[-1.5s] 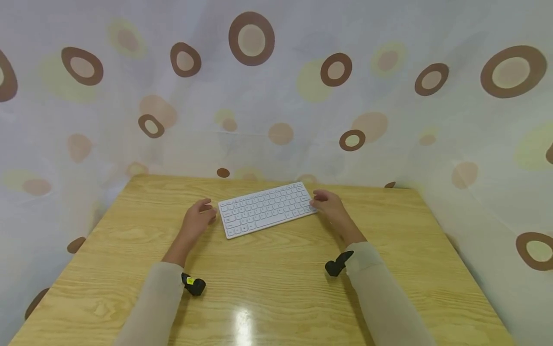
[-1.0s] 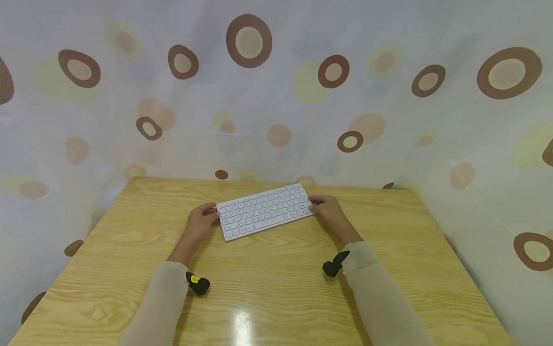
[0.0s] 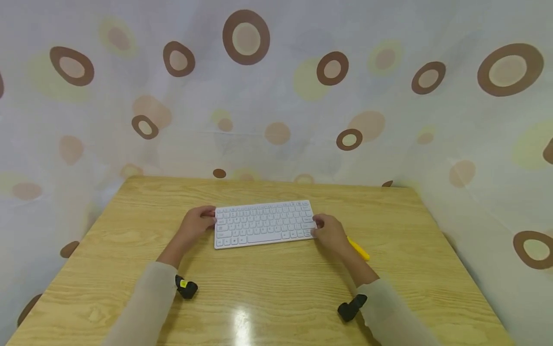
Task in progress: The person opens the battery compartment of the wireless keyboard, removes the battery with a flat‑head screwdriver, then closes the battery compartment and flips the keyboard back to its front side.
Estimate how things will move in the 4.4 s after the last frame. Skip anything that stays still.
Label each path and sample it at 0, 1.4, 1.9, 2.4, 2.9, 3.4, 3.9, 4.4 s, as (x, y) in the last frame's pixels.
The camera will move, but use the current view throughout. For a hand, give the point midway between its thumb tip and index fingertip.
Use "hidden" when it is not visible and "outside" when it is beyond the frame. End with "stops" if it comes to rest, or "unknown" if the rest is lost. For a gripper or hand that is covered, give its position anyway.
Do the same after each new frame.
white wireless keyboard: (265, 223) (284, 253) (283, 253) (282, 251) (273, 238) (273, 229) (271, 220) (274, 219)
left hand: (224, 211) (239, 232) (241, 232) (237, 227) (232, 208) (242, 187) (252, 172) (268, 163)
right hand: (318, 222) (341, 259) (342, 263) (340, 262) (329, 259) (320, 255) (307, 256) (297, 257)

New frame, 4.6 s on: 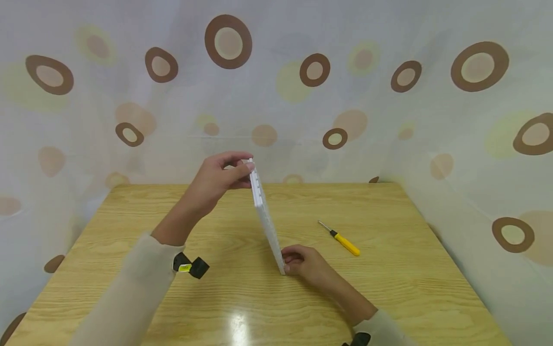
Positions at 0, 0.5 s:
left hand: (261, 163) (276, 160)
right hand: (289, 256) (289, 217)

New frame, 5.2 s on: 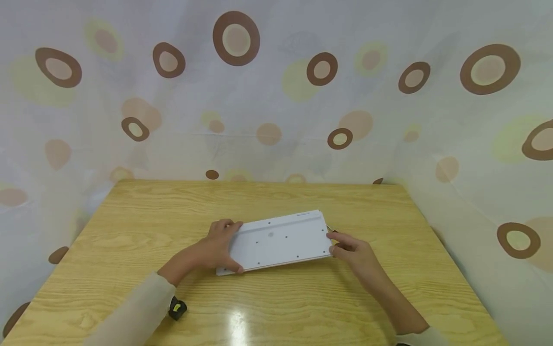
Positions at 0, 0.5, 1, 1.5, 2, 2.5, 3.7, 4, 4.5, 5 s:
white wireless keyboard: (277, 241) (267, 248) (266, 251) stops
small white battery cover: (307, 214) (302, 226) (301, 230) (302, 232) stops
left hand: (252, 242) (247, 244) (246, 245) (246, 246) (246, 246) (246, 243) (308, 216) (317, 216) (313, 222) (309, 230)
right hand: (332, 238) (325, 251) (325, 256) (324, 259) (322, 245) (317, 232) stops

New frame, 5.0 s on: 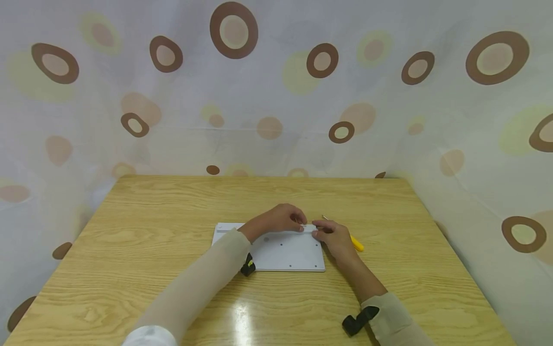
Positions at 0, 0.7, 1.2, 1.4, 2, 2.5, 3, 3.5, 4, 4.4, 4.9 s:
small white battery cover: (306, 227) (306, 227) (305, 227) (305, 227) (305, 226) (302, 222) (265, 211) (234, 211) (228, 211) stops
left hand: (310, 225) (307, 226) (307, 226) (307, 225) (306, 226) (303, 219) (269, 208) (240, 207) (235, 208) (240, 206) (262, 211)

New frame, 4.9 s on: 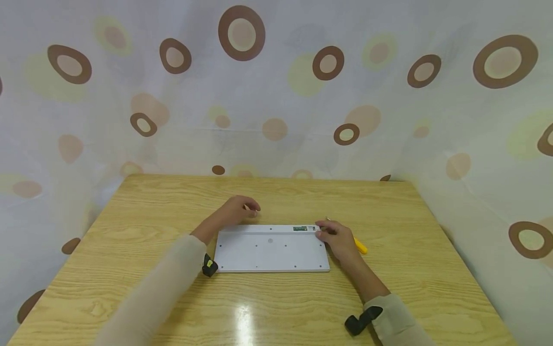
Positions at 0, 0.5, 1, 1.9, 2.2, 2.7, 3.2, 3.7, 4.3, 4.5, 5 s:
yellow-handled screwdriver: (359, 244) (359, 244) (359, 244) (346, 235) (344, 235) (344, 236) (348, 224) (348, 212) (328, 210) (323, 211) (316, 211)
left hand: (266, 211) (291, 223) (298, 227) stops
right hand: (321, 225) (322, 225) (322, 225) (356, 232) (355, 238) (355, 237) (361, 220) (359, 200) (339, 196) (335, 196) (322, 198)

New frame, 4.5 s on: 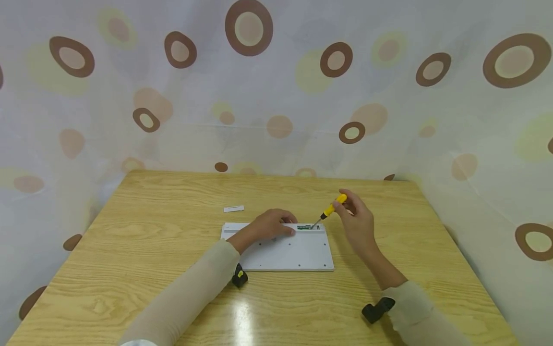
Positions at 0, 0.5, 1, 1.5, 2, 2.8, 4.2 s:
yellow-handled screwdriver: (329, 210) (322, 211) (329, 212) (339, 218) (338, 224) (338, 224) (342, 222)
right hand: (340, 196) (327, 197) (340, 198) (356, 207) (358, 216) (357, 217) (363, 213)

